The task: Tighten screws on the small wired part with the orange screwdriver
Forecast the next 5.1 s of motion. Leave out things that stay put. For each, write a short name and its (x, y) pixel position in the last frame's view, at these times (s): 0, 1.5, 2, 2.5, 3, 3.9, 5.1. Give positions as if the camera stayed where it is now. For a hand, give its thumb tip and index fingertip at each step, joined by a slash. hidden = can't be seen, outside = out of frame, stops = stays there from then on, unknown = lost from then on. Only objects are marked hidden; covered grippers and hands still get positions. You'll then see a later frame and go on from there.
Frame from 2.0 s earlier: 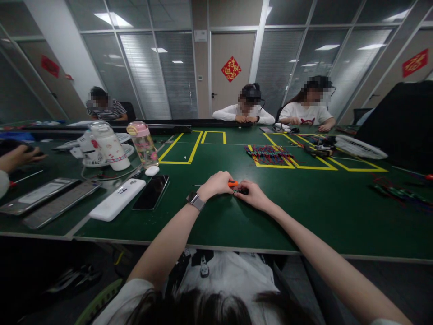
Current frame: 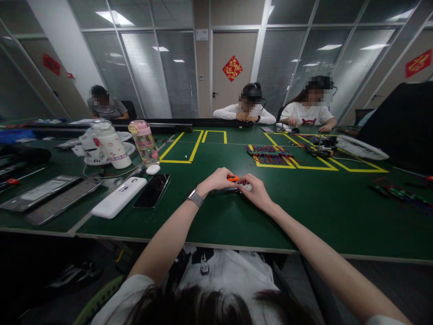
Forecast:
left hand: (240, 186)/(230, 187) (237, 186)/(231, 186) (235, 182)/(228, 184) (233, 182)/(231, 180) (235, 188)/(232, 185) (232, 185)/(229, 180) (236, 182)/(235, 179)

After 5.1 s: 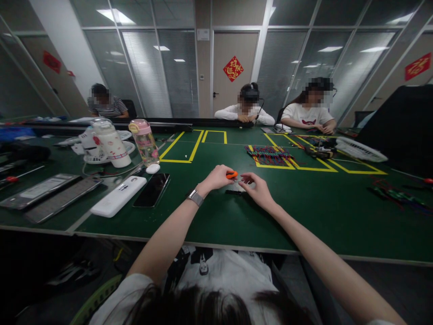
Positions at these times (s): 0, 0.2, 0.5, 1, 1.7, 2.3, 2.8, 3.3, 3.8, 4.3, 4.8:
orange-handled screwdriver: (231, 174) (231, 173) (230, 175) (229, 175) (224, 174) (221, 169) (223, 169) (224, 169) (225, 170) (227, 172) (230, 173)
small black part with red and blue wires: (236, 189) (235, 190) (234, 191) (235, 191) (235, 191) (233, 191) (236, 190) (235, 190) (255, 184) (340, 192) (371, 191)
left hand: (235, 183)/(235, 180) (236, 182)/(234, 179) (233, 182)/(231, 177) (230, 180)/(231, 177) (228, 181)/(224, 175) (229, 174)/(221, 173) (229, 173)/(222, 171) (231, 173)/(224, 172) (231, 174)/(225, 172) (234, 177)/(227, 175) (237, 178)/(229, 177)
right hand: (240, 183)/(239, 178) (241, 182)/(239, 180) (242, 181)/(240, 182) (242, 182)/(240, 183) (241, 184)/(239, 186) (237, 187)/(234, 189) (231, 194)/(230, 188) (232, 194)/(229, 190) (251, 188)/(250, 185) (328, 193)/(328, 193) (362, 191)/(367, 193)

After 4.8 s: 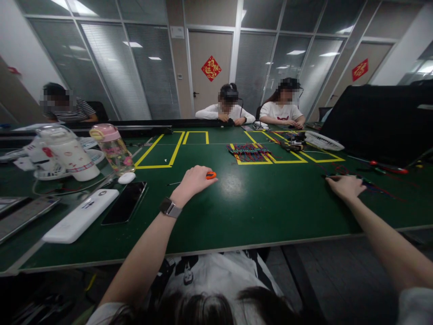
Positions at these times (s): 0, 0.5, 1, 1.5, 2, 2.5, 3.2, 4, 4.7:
orange-handled screwdriver: (210, 175) (211, 176) (213, 177) (214, 177) (215, 179) (216, 179) (216, 179) (199, 156) (212, 165)
small black part with red and blue wires: (332, 178) (337, 177) (337, 174) (337, 170) (336, 178) stops
small black part with red and blue wires: hidden hidden hidden hidden (231, 150) (230, 152) (225, 155) (212, 195) (216, 194)
left hand: (217, 179)/(210, 179) (218, 180)/(212, 180) (219, 180)/(213, 180) (220, 181)/(214, 181) (220, 182)/(213, 182) (221, 183)/(213, 182) (221, 183)/(214, 182) (202, 151)/(203, 144) (217, 160)/(211, 152)

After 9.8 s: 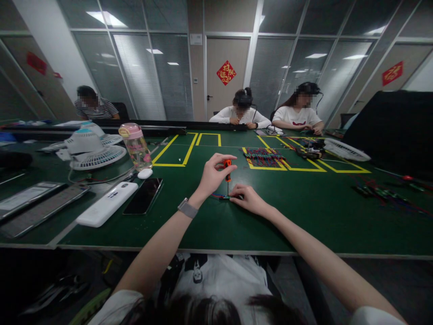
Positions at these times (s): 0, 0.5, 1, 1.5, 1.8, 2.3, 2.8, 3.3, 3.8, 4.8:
left hand: (236, 166)/(236, 159) (230, 161)/(234, 157) (233, 164)/(237, 156) (229, 160)/(234, 153) (234, 164)/(236, 160) (236, 167)/(239, 160) (234, 164)/(240, 159) (236, 169)/(244, 158) (234, 165)/(243, 157) (239, 167)/(239, 162)

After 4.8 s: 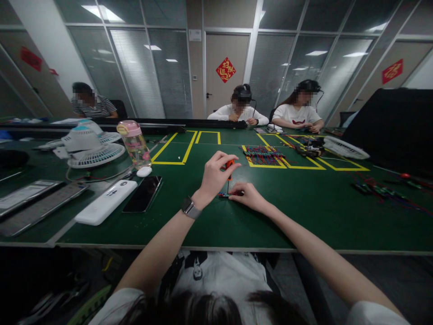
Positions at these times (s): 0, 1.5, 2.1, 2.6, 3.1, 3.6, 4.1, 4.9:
left hand: (239, 165)/(239, 159) (232, 160)/(241, 151) (232, 160)/(241, 151) (237, 163)/(247, 157) (239, 166)/(241, 158) (237, 165)/(242, 159) (237, 165)/(244, 159) (242, 169)/(243, 160)

